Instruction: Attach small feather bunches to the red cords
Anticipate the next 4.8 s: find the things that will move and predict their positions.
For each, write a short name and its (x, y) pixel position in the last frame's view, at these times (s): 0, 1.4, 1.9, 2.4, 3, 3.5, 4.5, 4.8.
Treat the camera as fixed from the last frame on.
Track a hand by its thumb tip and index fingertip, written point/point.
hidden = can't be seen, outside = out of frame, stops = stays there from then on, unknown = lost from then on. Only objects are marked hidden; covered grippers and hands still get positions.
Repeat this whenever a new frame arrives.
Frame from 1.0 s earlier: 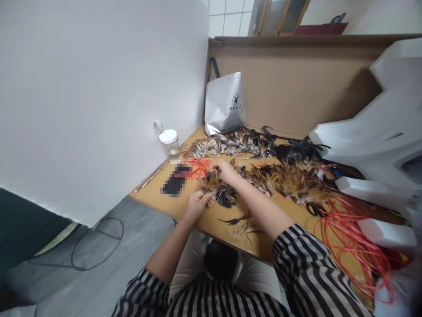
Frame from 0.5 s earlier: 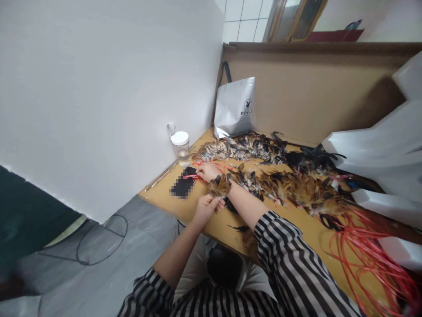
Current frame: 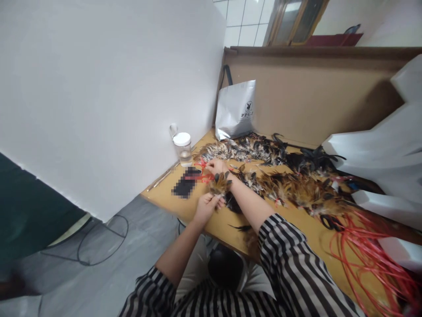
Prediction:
small brown feather bunch: (220, 185) (244, 180) (246, 179) (244, 179) (245, 179) (242, 179) (242, 181) (242, 183)
short red plastic cord: (201, 169) (259, 182) (254, 190) (250, 192) (250, 192) (249, 192) (252, 190) (253, 191)
left hand: (220, 196)/(223, 201) (249, 191)/(249, 190) (249, 193)/(249, 192) (247, 192)/(247, 191) (249, 193)/(249, 192) (249, 192)/(247, 191) (245, 195)/(246, 193) (246, 197)/(247, 196)
right hand: (207, 161)/(206, 160) (257, 188)/(256, 188) (254, 191)/(254, 192) (253, 193)/(252, 193) (253, 191)/(252, 192) (253, 191)/(252, 192) (254, 191)/(253, 191) (254, 191)/(255, 190)

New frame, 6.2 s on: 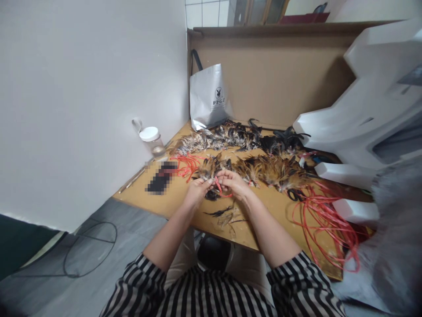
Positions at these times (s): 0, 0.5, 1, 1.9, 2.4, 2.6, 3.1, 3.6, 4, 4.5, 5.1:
right hand: (218, 182)/(217, 176) (219, 179)/(220, 180) (217, 182)/(218, 183) (217, 180)/(217, 182) (216, 181)/(218, 183) (219, 177)/(220, 178) (218, 179)/(219, 179) (214, 183)/(217, 183) (212, 187)/(211, 187) (216, 180)/(217, 180) (216, 179)/(215, 179)

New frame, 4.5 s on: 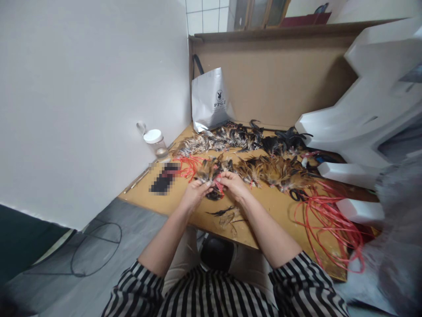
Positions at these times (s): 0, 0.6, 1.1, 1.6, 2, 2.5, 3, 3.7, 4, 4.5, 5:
small brown feather bunch: (208, 171) (206, 169) (201, 167) (204, 169) (199, 168) (205, 170) (208, 172) (208, 174) (201, 174) (193, 168) (202, 171)
short red plastic cord: (219, 185) (217, 185) (215, 182) (215, 185) (216, 181) (216, 187) (217, 187) (217, 188) (216, 178) (208, 190) (213, 196)
left hand: (212, 182)/(212, 181) (211, 180)/(212, 181) (208, 179)/(208, 179) (210, 180)/(210, 180) (205, 180)/(205, 179) (211, 181)/(210, 182) (213, 184)/(214, 183) (213, 187)/(213, 185) (206, 186)/(207, 184) (202, 179)/(203, 177) (208, 183)/(210, 183)
right hand: (217, 180)/(218, 180) (217, 179)/(216, 178) (216, 181)/(217, 183) (216, 181)/(216, 180) (217, 179)/(218, 181) (215, 179)/(217, 180) (216, 178)/(219, 180) (217, 180)/(219, 179) (219, 176)/(221, 177) (212, 193)/(213, 193) (212, 187)/(212, 190)

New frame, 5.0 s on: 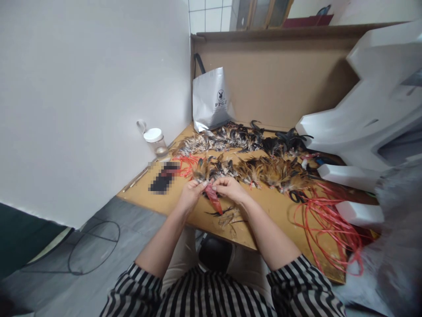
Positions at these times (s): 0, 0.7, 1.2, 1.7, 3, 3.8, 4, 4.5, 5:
small brown feather bunch: (202, 171) (205, 173) (181, 170) (174, 164) (209, 177) (207, 179) (209, 182) (221, 193) (212, 175)
short red plastic cord: (213, 196) (210, 196) (196, 182) (179, 183) (173, 186) stops
left hand: (208, 183)/(210, 183) (211, 185)/(209, 189) (188, 180)/(186, 179) (179, 173)/(175, 175) (215, 191)/(212, 196) (213, 199)/(207, 203) (215, 205)/(206, 208) (219, 203)/(212, 209) (210, 182)/(208, 189)
right hand: (212, 187)/(212, 190) (214, 186)/(212, 187) (226, 175)/(227, 175) (229, 173)/(230, 174) (216, 188)/(217, 189) (211, 192)/(214, 196) (213, 192)/(212, 195) (216, 191)/(217, 192) (211, 187)/(210, 187)

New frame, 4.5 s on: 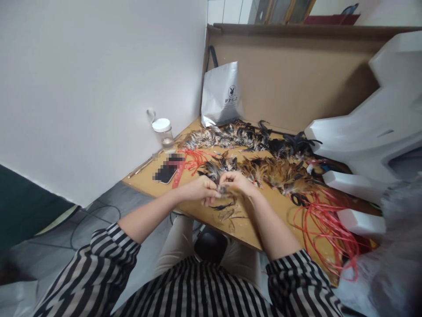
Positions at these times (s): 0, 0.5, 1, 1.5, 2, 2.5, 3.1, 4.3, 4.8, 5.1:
small brown feather bunch: (226, 187) (218, 169) (213, 179) (212, 172) (224, 185) (218, 193) (214, 179) (203, 188) (201, 191) (199, 191)
left hand: (223, 196)/(215, 201) (215, 176)/(213, 182) (215, 194)/(210, 197) (212, 180)/(210, 186) (215, 199)/(216, 202) (216, 194)/(217, 196) (207, 191)/(208, 185) (205, 196)/(204, 196) (206, 202)/(207, 202) (206, 205)/(206, 205)
right hand: (220, 184)/(221, 186) (215, 181)/(214, 181) (218, 185)/(216, 189) (213, 183)/(213, 186) (218, 189)/(218, 188) (215, 187)/(223, 191) (215, 184)/(223, 188) (206, 198)/(205, 199) (210, 202)/(213, 205) (203, 199)/(206, 203)

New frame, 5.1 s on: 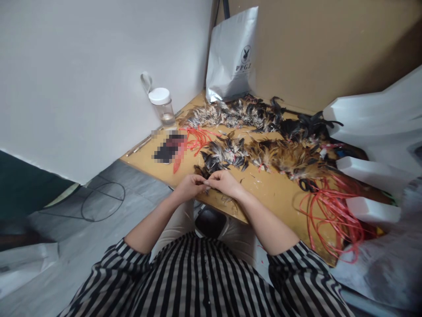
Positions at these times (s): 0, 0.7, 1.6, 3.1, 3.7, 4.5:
left hand: (210, 188)/(210, 187) (207, 188)/(205, 187) (205, 190)/(204, 186) (201, 188)/(204, 187) (200, 188)/(203, 187) (199, 192)/(203, 191)

